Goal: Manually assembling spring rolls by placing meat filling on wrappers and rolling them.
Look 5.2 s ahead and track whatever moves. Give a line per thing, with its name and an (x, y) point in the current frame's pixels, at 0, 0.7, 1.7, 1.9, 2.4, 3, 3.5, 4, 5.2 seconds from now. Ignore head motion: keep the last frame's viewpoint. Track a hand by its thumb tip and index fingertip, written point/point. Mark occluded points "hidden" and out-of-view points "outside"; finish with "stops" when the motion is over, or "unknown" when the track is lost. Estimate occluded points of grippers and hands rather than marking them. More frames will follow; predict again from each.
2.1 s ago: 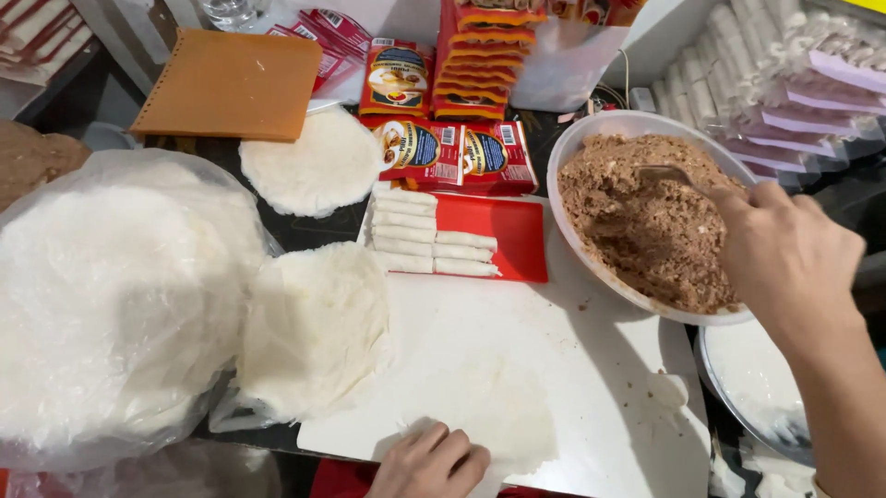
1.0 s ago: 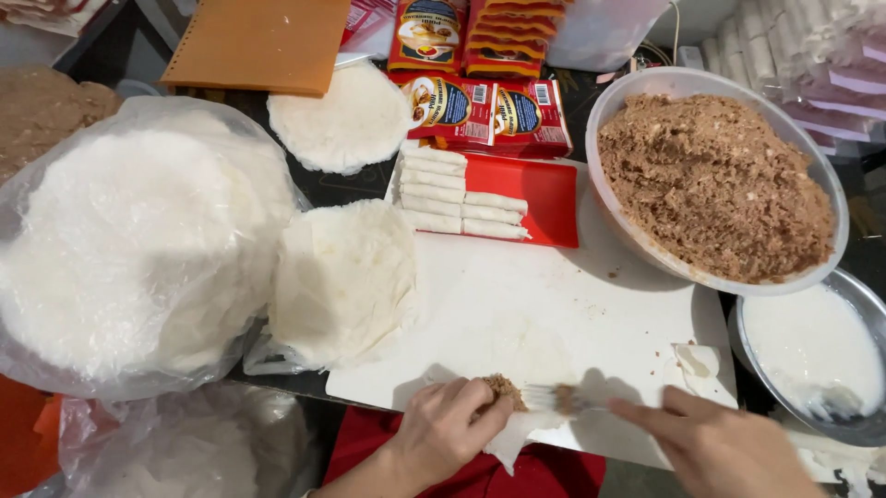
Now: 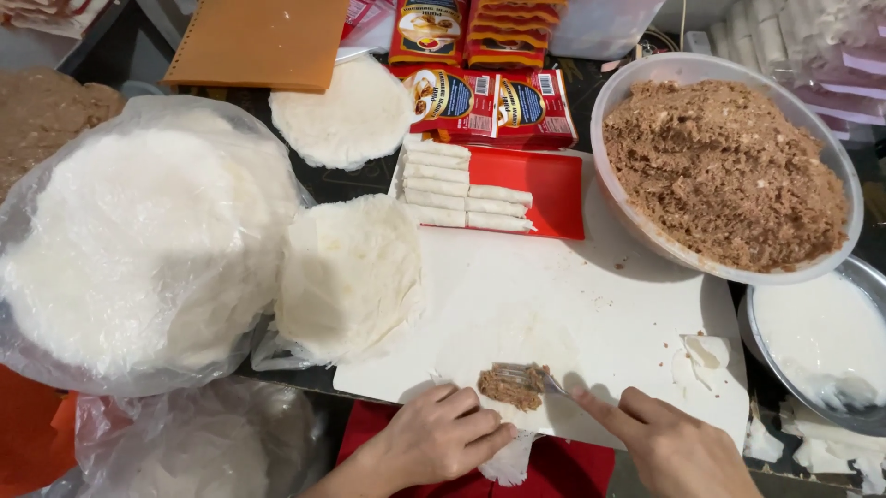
metal fork: (551, 383) hidden (719, 222) stops
thin white spring roll wrapper: (509, 373) (531, 347) (509, 363) (517, 362) (524, 359) (526, 351) (529, 336) (528, 304) (496, 181)
left hand: (507, 423)/(508, 427) (500, 321)/(515, 309) (462, 390)/(463, 382) (494, 385)/(498, 394) (515, 405)/(523, 387) (507, 368)/(499, 353) (495, 325)/(504, 325) (487, 293)/(499, 288) (484, 442)/(513, 381)
right hand: (649, 435)/(583, 386) (687, 293)/(661, 276) (518, 401)/(483, 374) (538, 409)/(519, 375) (553, 418)/(543, 380) (543, 379)/(537, 350) (546, 358)/(543, 327) (548, 324)/(540, 289) (419, 299)/(379, 278)

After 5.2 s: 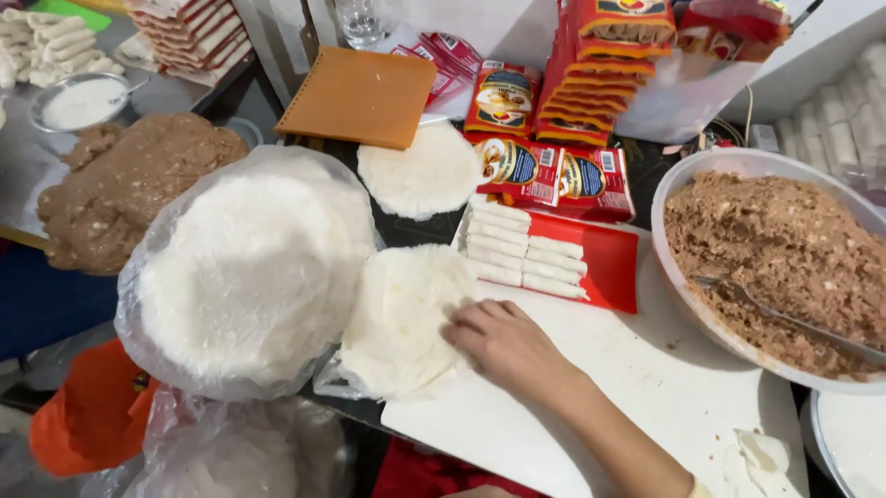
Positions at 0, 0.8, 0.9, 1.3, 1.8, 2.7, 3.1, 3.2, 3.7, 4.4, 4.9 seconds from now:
metal fork: (778, 315) (778, 315) (778, 315) (778, 315) (778, 315) (778, 315) (778, 315) (778, 315) (777, 318) (747, 265) (609, 472)
thin white spring roll wrapper: hidden (576, 496) (597, 458) (565, 447) stops
left hand: outside/(559, 446) (563, 447)/(556, 450) (545, 398)/(538, 365) (511, 488)/(553, 444) (553, 476)/(558, 487) (541, 487)/(533, 494) (543, 492)/outside (544, 492)/outside (532, 466)/(553, 480) (544, 462)/(556, 479) (566, 469)/(573, 472)
right hand: (474, 348)/(440, 323) (616, 474)/(611, 447) (630, 448)/(650, 402) outside (833, 485)/(826, 468) (524, 424)/(528, 350) (629, 391)/(633, 349) (770, 351)/(797, 350) (845, 359)/(804, 305) (781, 277)/(757, 259) outside/(633, 477)

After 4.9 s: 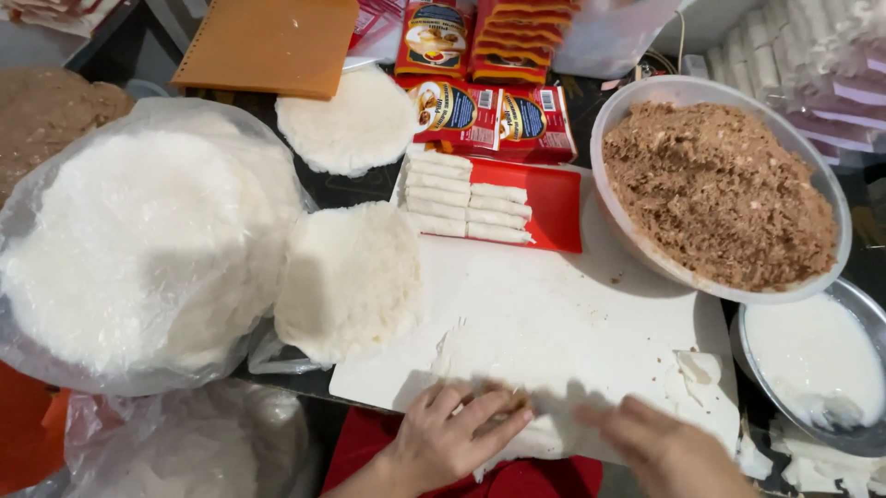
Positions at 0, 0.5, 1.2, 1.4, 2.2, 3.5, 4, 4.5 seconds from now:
metal fork: (561, 407) (565, 425) (548, 386) (541, 407) (721, 260) stops
thin white spring roll wrapper: (512, 380) (512, 380) (512, 380) (512, 380) (503, 349) (518, 379) (509, 374) (511, 361)
left hand: (516, 411)/(522, 412) (476, 407)/(474, 401) (495, 438)/(483, 448) (497, 437)/(481, 448) (515, 399)/(508, 365) (489, 429)/(490, 430) (496, 419)/(499, 389) (500, 371)/(487, 365)
right hand: (625, 444)/(582, 408) (636, 477)/(594, 417) (643, 446)/(573, 394) (618, 458)/(556, 403) (523, 391)/(527, 353) (554, 434)/(556, 402) (519, 445)/(520, 384) (527, 389)/(522, 366)

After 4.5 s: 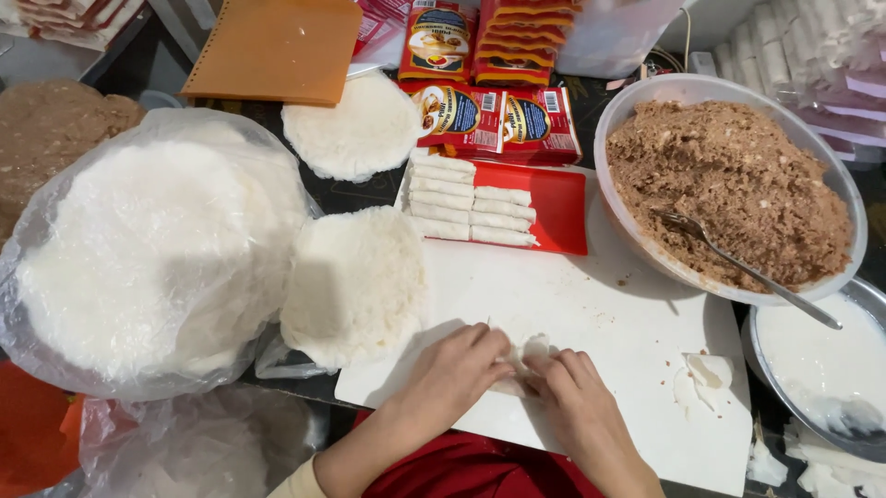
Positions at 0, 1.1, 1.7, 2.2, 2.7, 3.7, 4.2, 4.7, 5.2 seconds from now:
thin white spring roll wrapper: (519, 364) (530, 343) (507, 289) (498, 176) stops
small stack of round wrappers: (354, 285) (354, 285) (354, 285) (354, 285) (353, 286) (494, 341) (496, 344) (505, 353) (476, 411)
left hand: (509, 373)/(495, 367) (490, 337)/(498, 333) (483, 298)/(488, 275) (449, 254)/(427, 196) (481, 478)/(519, 425) (444, 401)/(447, 369) (454, 415)/(447, 384) (456, 420)/(449, 397) (484, 410)/(461, 337)
right hand: (536, 392)/(531, 369) (551, 365)/(546, 335) (539, 300)/(529, 275) (538, 204)/(518, 176) (416, 313)/(386, 298) (449, 426)/(455, 393) (466, 413)/(466, 415) (497, 394)/(502, 401) (510, 403)/(507, 360)

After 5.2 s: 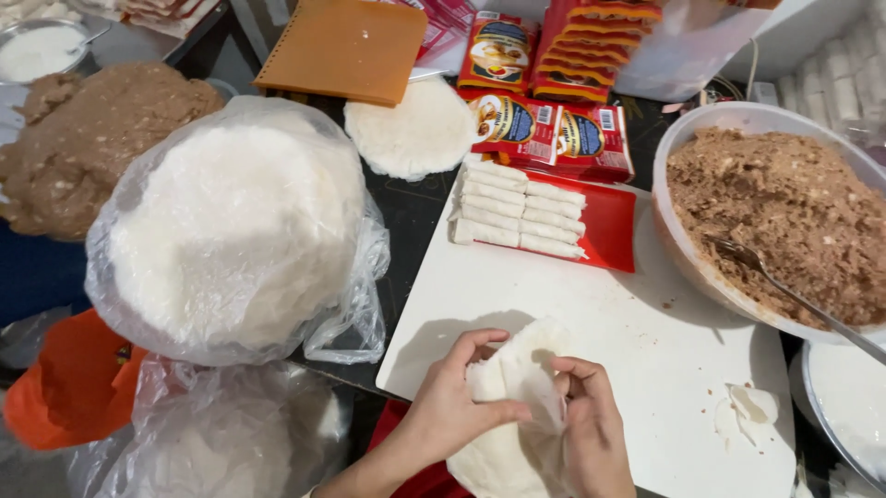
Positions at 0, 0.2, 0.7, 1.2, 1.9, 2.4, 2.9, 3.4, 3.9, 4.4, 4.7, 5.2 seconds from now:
metal fork: (789, 292) (789, 292) (789, 292) (789, 292) (789, 292) (789, 292) (789, 292) (789, 292) (789, 292) (858, 213) (803, 189) (628, 400)
thin white spring roll wrapper: (545, 391) (569, 384) (559, 393) (608, 364) (593, 356) (555, 352) (546, 389) stops
small stack of round wrappers: (515, 412) (523, 415) (509, 409) (464, 300) (418, 267) stops
left hand: (527, 412)/(507, 338) (512, 402)/(510, 345) (513, 373)/(520, 359) (426, 261)/(417, 270) (569, 387)/(565, 388) (544, 462)/(558, 396) (545, 423)/(539, 434) (540, 429)/(531, 436) (543, 420)/(542, 432) (530, 398)/(541, 423) (528, 403)/(536, 422) (539, 417)/(553, 423)
right hand: (552, 407)/(548, 366) (562, 386)/(573, 383) (584, 373)/(593, 371) (670, 361)/(685, 374) (702, 384)/(676, 373) outside (682, 407)/(680, 355) (541, 360)/(552, 291) (783, 326)/(813, 322) outside (863, 216)/(850, 221) (686, 424)/(660, 390)

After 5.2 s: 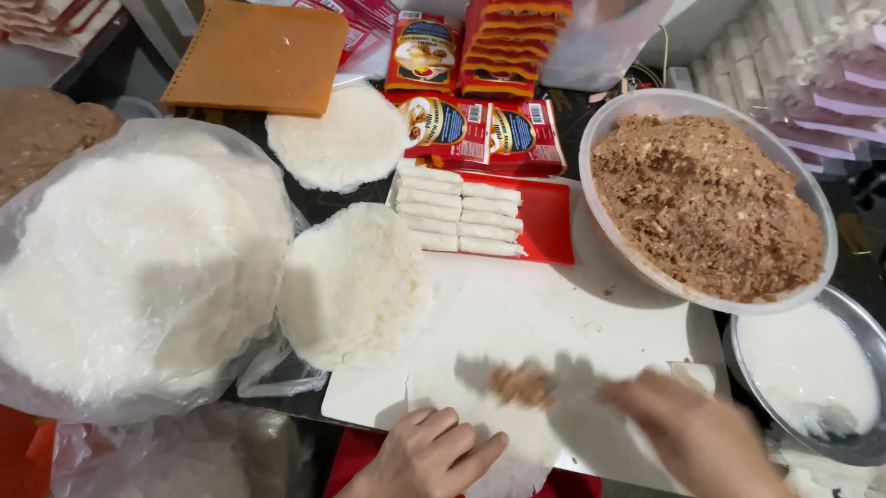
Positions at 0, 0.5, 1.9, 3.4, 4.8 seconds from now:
metal fork: (579, 396) (543, 436) (753, 261) (712, 280) (712, 280)
thin white spring roll wrapper: (487, 404) (487, 404) (514, 384) (522, 380) (504, 358)
dollop of meat filling: (521, 385) (494, 416) hidden hidden hidden
left hand: (482, 433)/(497, 436) (466, 417)/(453, 435) (504, 370)/(490, 352) (502, 443)/(508, 407) (467, 356)/(474, 358)
right hand: (632, 414)/(606, 383) (642, 478)/(581, 433) (798, 326)/(768, 283) (574, 444)/(541, 406) (528, 390)/(524, 355)

